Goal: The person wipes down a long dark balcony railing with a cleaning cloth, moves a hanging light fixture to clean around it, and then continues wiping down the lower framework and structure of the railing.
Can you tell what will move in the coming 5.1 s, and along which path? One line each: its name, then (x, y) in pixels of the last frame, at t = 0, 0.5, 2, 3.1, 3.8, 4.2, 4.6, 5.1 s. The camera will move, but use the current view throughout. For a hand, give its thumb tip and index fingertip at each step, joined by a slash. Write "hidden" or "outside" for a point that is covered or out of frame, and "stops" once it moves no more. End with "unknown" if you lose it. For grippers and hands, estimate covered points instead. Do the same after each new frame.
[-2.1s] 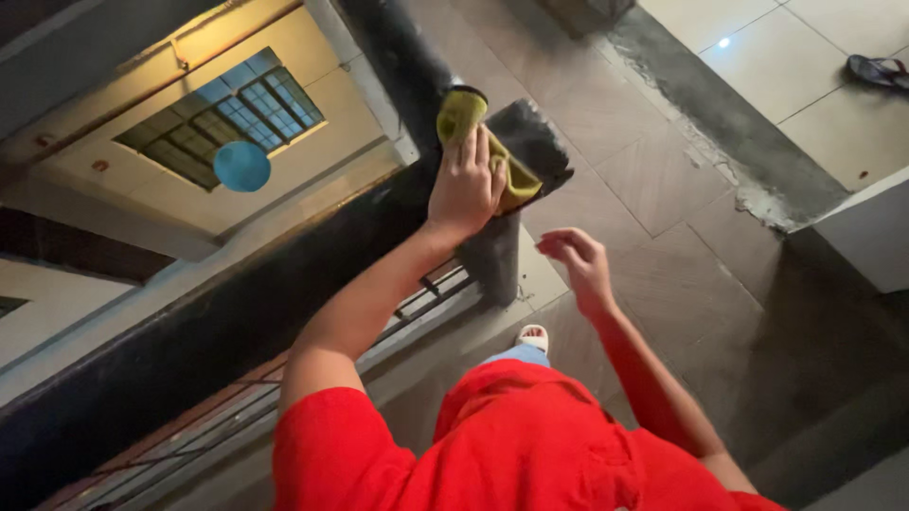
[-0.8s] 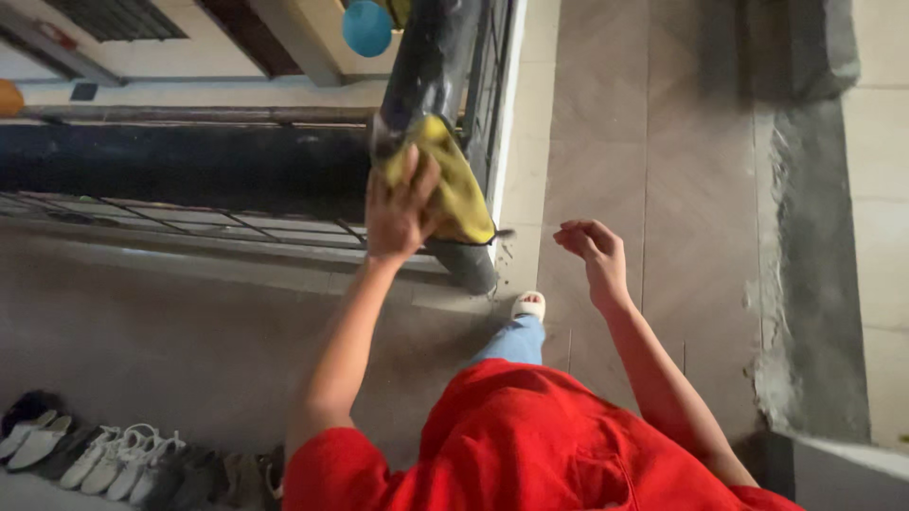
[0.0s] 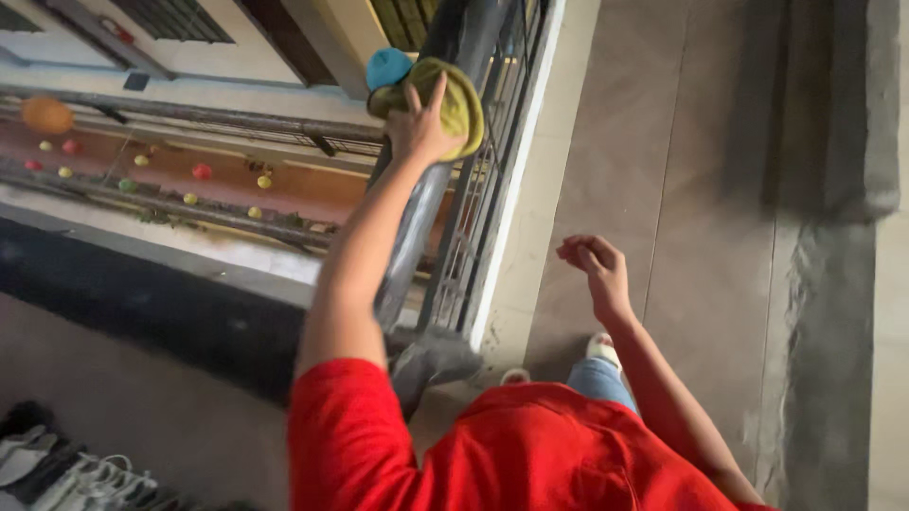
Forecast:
yellow cleaning cloth: (432, 105) (450, 72) (467, 48) outside outside outside outside outside
left hand: (464, 139)/(441, 73) (474, 113)/(469, 55) (476, 76)/(469, 36) outside outside outside outside outside
right hand: (582, 247)/(569, 243) (577, 166)/(564, 170) (545, 17)/(542, 2) outside outside outside outside outside

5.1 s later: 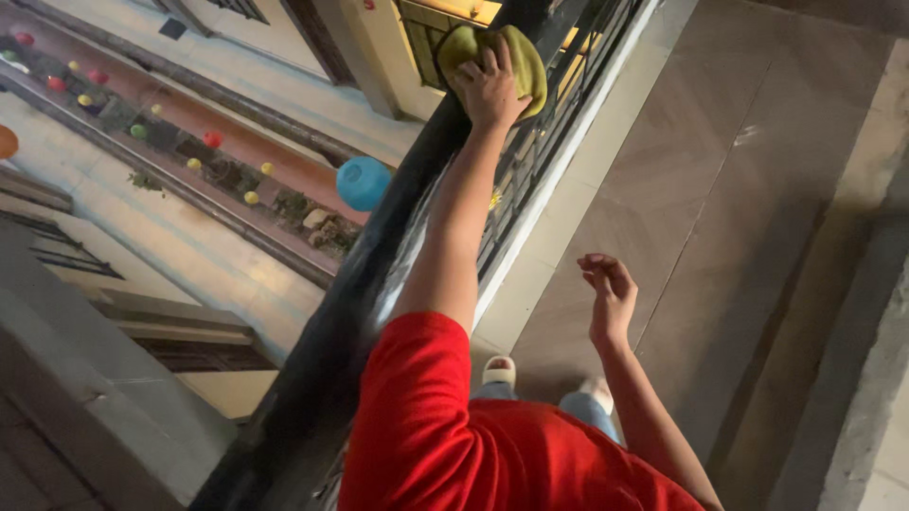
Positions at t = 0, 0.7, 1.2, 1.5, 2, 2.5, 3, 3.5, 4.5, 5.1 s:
yellow cleaning cloth: (493, 68) (400, 307) (506, 78) (532, 11) (464, 116) outside outside outside (511, 62) (427, 126)
left hand: (529, 100)/(496, 34) (411, 326)/(416, 293) (536, 119)/(532, 51) (552, 20)/outside (462, 107)/(456, 104) outside outside outside (538, 88)/(499, 45) (421, 125)/(404, 123)
right hand: (595, 266)/(588, 259) (583, 211)/(574, 204) (597, 114)/(590, 106) (576, 23)/(566, 19) outside outside outside outside outside (572, 5)/(561, 11)

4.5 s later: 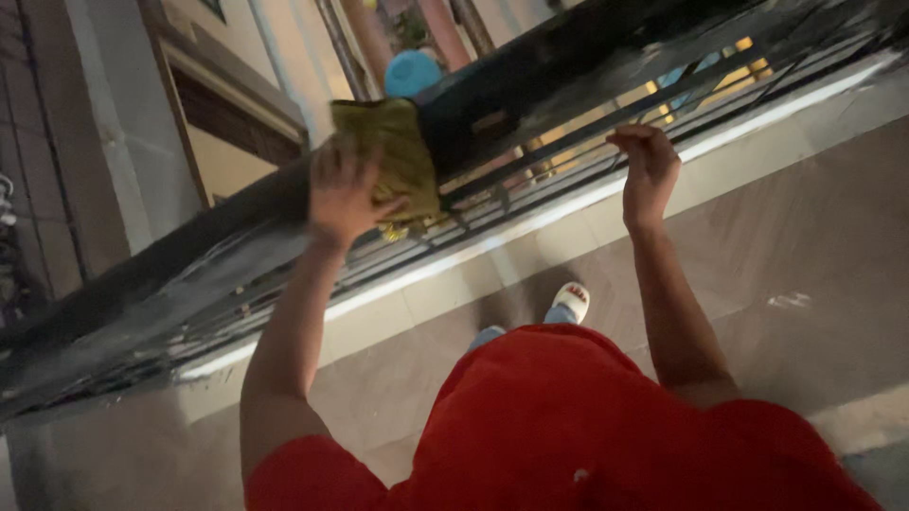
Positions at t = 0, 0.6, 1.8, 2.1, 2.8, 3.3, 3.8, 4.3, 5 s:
yellow cleaning cloth: (386, 159) (357, 131) (319, 72) outside outside outside (313, 21) (276, 79) (234, 91)
round blue paper lantern: (412, 75) (412, 75) (412, 75) (412, 75) (412, 75) outside outside (311, 68) (266, 154)
left hand: (407, 200)/(378, 136) (344, 130)/(340, 113) (315, 61)/(322, 65) outside outside outside outside (285, 45)/(285, 56) (223, 66)/(234, 62)
right hand: (633, 143)/(622, 132) (457, 151)/(433, 154) outside outside outside outside outside outside (292, 49)/(291, 53)

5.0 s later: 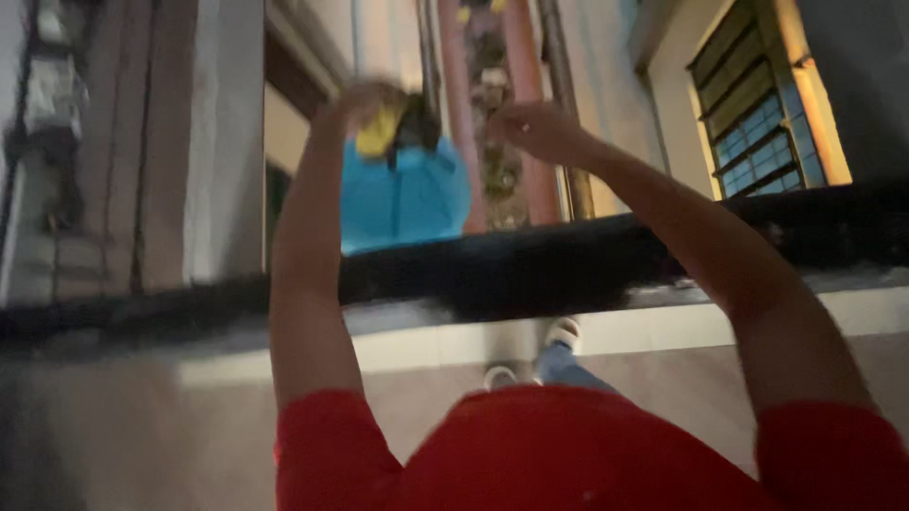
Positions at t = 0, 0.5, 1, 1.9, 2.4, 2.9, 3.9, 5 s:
yellow cleaning cloth: (395, 125) (448, 36) (398, 42) (303, 54) (309, 50) (305, 67) (303, 61) (328, 87)
round blue paper lantern: (402, 193) (494, 26) (478, 111) (412, 80) (411, 91) (417, 70) (411, 72) (422, 74)
left hand: (396, 100)/(405, 97) outside unknown
right hand: (500, 128)/(494, 129) (470, 105)/(470, 100) (453, 75)/(461, 78) (418, 75)/(415, 56) (403, 103)/(415, 105) (405, 80)/(419, 85) (421, 85)/(436, 87) (485, 9)/(469, 18)

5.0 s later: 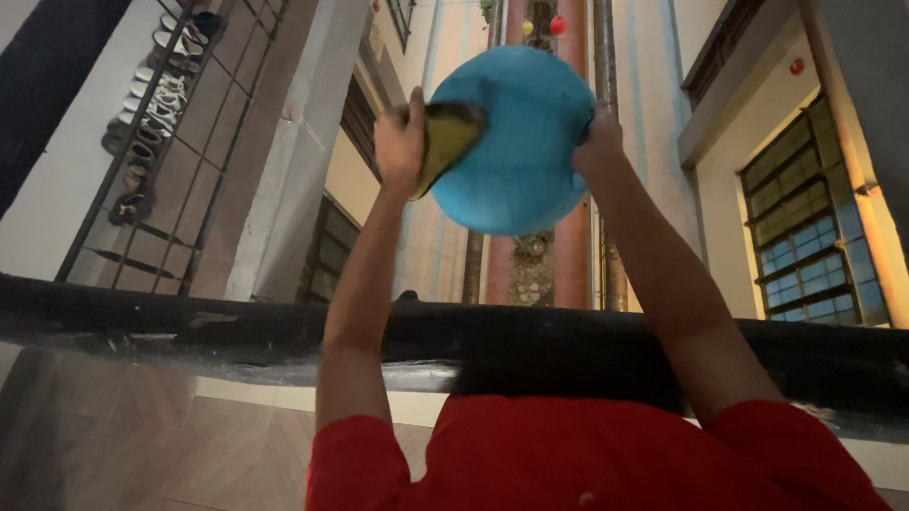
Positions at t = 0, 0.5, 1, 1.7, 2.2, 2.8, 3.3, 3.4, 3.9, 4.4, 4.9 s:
yellow cleaning cloth: (443, 142) (393, 157) (345, 110) (479, 98) (484, 91) (439, 79) (482, 102) (472, 95) (414, 75) (393, 112) (344, 121)
round blue paper lantern: (504, 141) (495, 133) (463, 111) (496, 88) (502, 92) (518, 97) (511, 92) (518, 83) (546, 50) (513, 58) (460, 92)
left hand: (418, 97)/(414, 101) (400, 108)/(406, 95) (354, 70)/(362, 66) (466, 77)/(467, 48) (497, 101)/(513, 69) (453, 87)/(450, 74) (504, 142)/(513, 91) (500, 145)/(493, 85) (442, 102)/(425, 73) (410, 96)/(409, 73) (326, 86)/(353, 76)
right hand: (598, 98)/(578, 103) (592, 93)/(566, 94) (568, 96)/(564, 108) (516, 117)/(508, 118) (512, 125)/(504, 119) (520, 124)/(509, 121) (523, 118)/(513, 126) (536, 111)/(527, 125) (624, 57)/(592, 55) (618, 56)/(591, 63) (551, 129)/(541, 88)

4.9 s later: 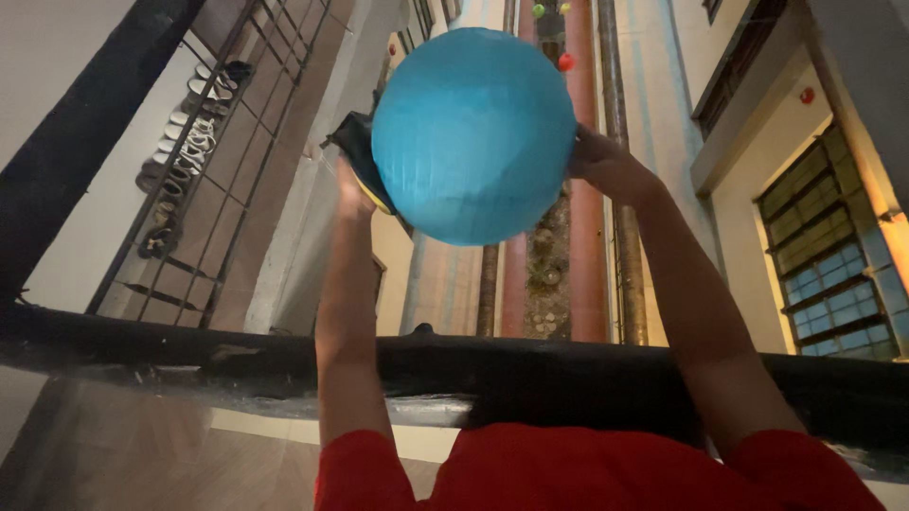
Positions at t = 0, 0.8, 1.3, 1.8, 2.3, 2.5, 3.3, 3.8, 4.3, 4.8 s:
yellow cleaning cloth: (364, 163) (361, 147) (443, 132) (471, 129) (395, 169) (390, 156) (452, 169) (473, 188) (438, 172) (496, 174)
round blue paper lantern: (473, 136) (497, 135) (513, 161) (509, 149) (497, 108) (505, 109) (493, 94) (519, 140) (526, 180) (468, 195)
left hand: (347, 132)/(372, 123) (338, 131)/(346, 120) (460, 155)/(461, 144) (471, 169)/(477, 158) (388, 152)/(398, 136) (392, 152)/(392, 137) (470, 180)/(484, 160) (501, 198)/(509, 181) (417, 159)/(410, 142) (505, 175)/(506, 146)
right hand: (561, 169)/(550, 131) (576, 127)/(554, 129) (507, 173)/(507, 184) (525, 176)/(511, 162) (584, 120)/(568, 119) (580, 144)/(573, 129) (550, 139)/(542, 132) (528, 160)/(520, 145) (551, 151)/(552, 142) (536, 164)/(521, 160)

